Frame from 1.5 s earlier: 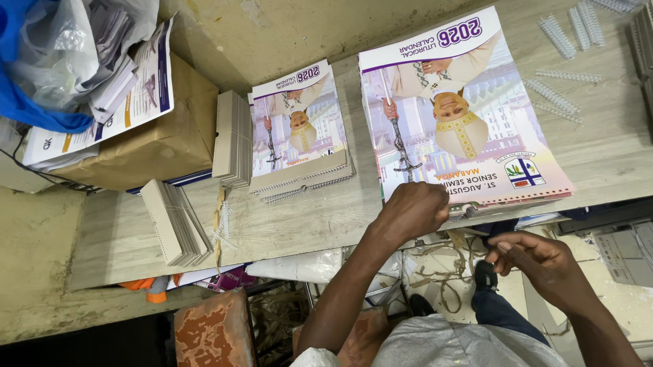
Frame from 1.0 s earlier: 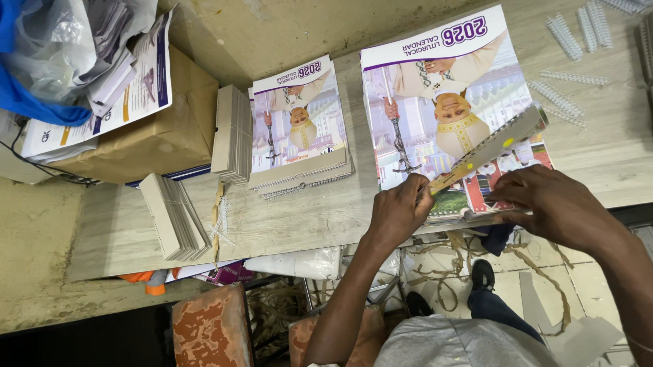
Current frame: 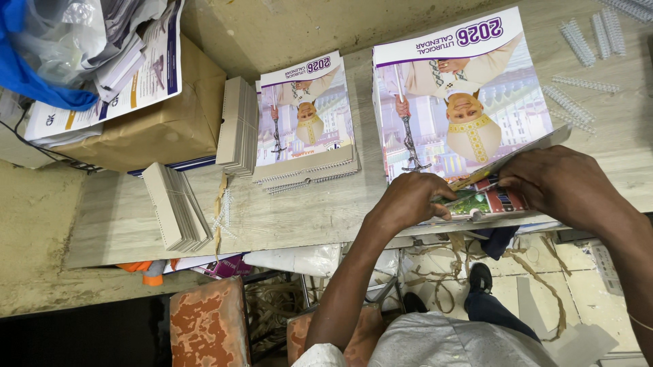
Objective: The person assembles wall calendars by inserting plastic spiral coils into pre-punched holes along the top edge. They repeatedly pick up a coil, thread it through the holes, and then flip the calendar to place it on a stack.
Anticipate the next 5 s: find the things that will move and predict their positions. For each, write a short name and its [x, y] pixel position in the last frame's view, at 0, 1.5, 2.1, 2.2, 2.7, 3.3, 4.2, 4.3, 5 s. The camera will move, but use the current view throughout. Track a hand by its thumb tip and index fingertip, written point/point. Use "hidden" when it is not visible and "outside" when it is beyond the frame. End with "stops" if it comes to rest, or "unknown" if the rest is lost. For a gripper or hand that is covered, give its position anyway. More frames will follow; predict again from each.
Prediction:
2026 liturgical calendar: [459, 107] [463, 98] [487, 56] [511, 28] [499, 103] [484, 80] [504, 69] [505, 45] [466, 155]
left hand: [451, 224]/[456, 204] [427, 189]/[418, 161] [407, 124]/[405, 137] [417, 112]/[418, 122] [427, 162]/[421, 167] [411, 174]/[411, 175] [424, 137]/[418, 136] [420, 127]/[415, 129] [405, 261]/[410, 262]
right hand: [512, 194]/[505, 187] [579, 157]/[534, 167] [584, 76]/[580, 70] [605, 74]/[607, 63] [564, 154]/[561, 174] [566, 150]/[562, 152] [581, 119]/[577, 142] [595, 98]/[597, 123] [598, 155]/[586, 134]

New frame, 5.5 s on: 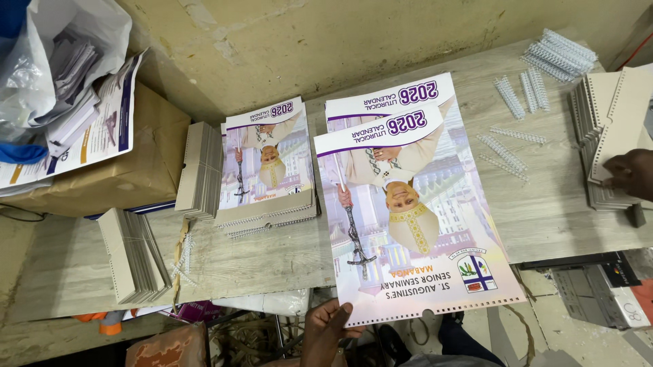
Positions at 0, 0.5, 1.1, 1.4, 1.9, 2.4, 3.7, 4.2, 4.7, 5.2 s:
punched cardboard strip: [624, 124] [501, 180] [438, 284] [434, 287] [430, 286] [427, 288] [420, 294] [420, 296] [422, 294] [426, 293]
white spiral coil: [502, 166] [502, 166] [502, 166] [502, 166] [502, 166] [489, 161] [378, 322] [383, 317] [385, 317] [391, 312]
left hand: [352, 308]/[360, 307] [357, 304]/[366, 301] [354, 311]/[347, 329] [351, 314]/[353, 327] [349, 312]/[344, 332] [353, 307]/[346, 328] [354, 311]/[352, 326] [349, 311]/[352, 327] [364, 327]/[364, 300] [363, 327]/[364, 304]
right hand: [589, 188]/[605, 178] [607, 243]/[580, 206] [545, 271]/[535, 268] [540, 277]/[532, 272] [537, 274]/[525, 272] [491, 167]/[492, 161] [384, 341]/[364, 335] [401, 335]/[370, 327] [402, 341]/[374, 324] [396, 322]/[393, 322]

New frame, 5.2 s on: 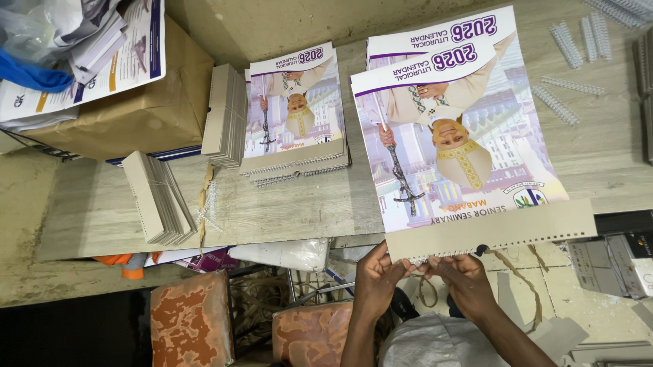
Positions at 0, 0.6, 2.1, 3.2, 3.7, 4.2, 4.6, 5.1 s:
2026 liturgical calendar: [456, 141] [455, 141] [439, 145] [443, 141] [440, 143] [437, 143] [440, 143] [448, 135]
punched cardboard strip: [490, 230] [487, 229] [451, 245] [452, 241] [451, 242] [447, 245] [448, 244] [455, 234]
white spiral coil: [434, 258] [432, 256] [404, 265] [405, 261] [404, 261] [399, 262] [401, 261] [404, 255]
white spiral coil: [554, 104] [554, 104] [554, 104] [576, 121] [593, 91] [584, 98] [568, 111] [504, 243]
left hand: [411, 266]/[409, 247] [409, 262]/[412, 253] [411, 267]/[416, 263] [411, 261]/[421, 267] [408, 263]/[417, 268] [403, 263]/[411, 266] [404, 263]/[413, 267] [455, 244]/[465, 265]
right hand: [437, 268]/[434, 268] [439, 258]/[430, 272] [565, 85]/[578, 65] [601, 101]/[606, 114] [595, 95]/[594, 92] [608, 96]/[607, 88] [570, 124]/[577, 126] [505, 264]/[487, 254]

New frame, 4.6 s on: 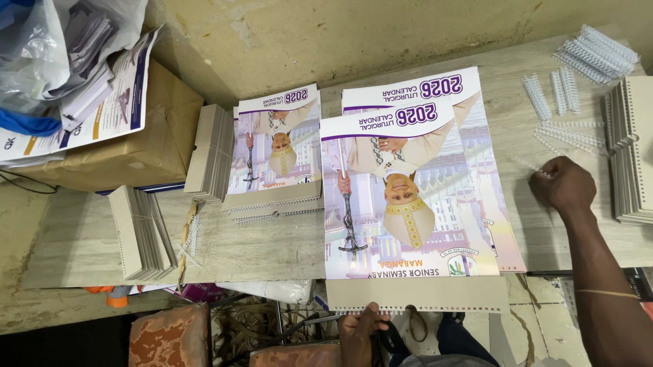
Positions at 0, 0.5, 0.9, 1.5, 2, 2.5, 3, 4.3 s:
2026 liturgical calendar: [405, 196] [407, 194] [408, 195] [406, 191] [406, 190] [408, 192] [325, 171] [280, 146]
2026 liturgical calendar: [413, 91] [413, 91] [413, 91] [413, 91] [413, 91] [413, 91] [413, 91] [434, 162]
punched cardboard strip: [416, 295] [418, 290] [417, 289] [415, 284] [409, 280] [418, 283] [326, 278] [273, 196]
white spiral coil: [369, 311] [367, 310] [366, 306] [368, 300] [361, 296] [372, 302] [281, 292] [249, 207]
white spiral coil: [532, 167] [456, 309] [458, 308] [466, 301] [450, 298] [461, 301] [370, 294] [301, 199]
left hand: [373, 312]/[382, 316] [415, 303]/[427, 323] [413, 302]/[428, 323] [428, 310]/[430, 322] [422, 308]/[425, 324] [431, 307]/[439, 318] [276, 292]/[280, 305] [399, 269]/[388, 267]
right hand: [535, 178]/[542, 180] [459, 330]/[439, 320] [470, 326]/[437, 314] [449, 304]/[444, 322] [485, 303]/[482, 306] [481, 303]/[475, 322] [372, 303]/[361, 336] [372, 318]/[363, 312]

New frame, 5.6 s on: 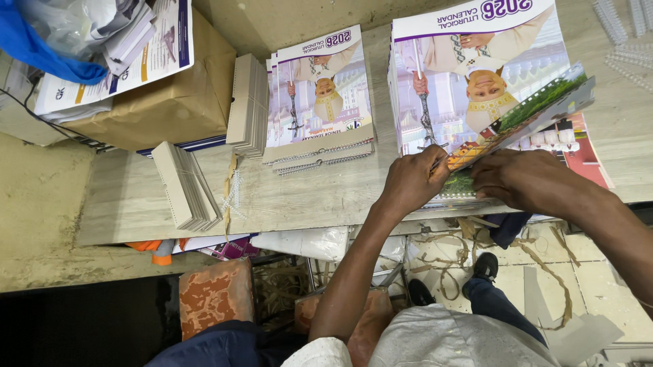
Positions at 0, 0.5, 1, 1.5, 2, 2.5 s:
left hand: [441, 173]/[439, 172] [442, 172]/[440, 172] [454, 183]/[475, 184] [477, 204]/[464, 177] [474, 204]/[463, 178] [464, 196]/[470, 188]
right hand: [481, 198]/[477, 196] [485, 201]/[480, 197] [577, 183]/[581, 162] [598, 176]/[613, 134] [539, 191]/[565, 201] [543, 189]/[538, 190]

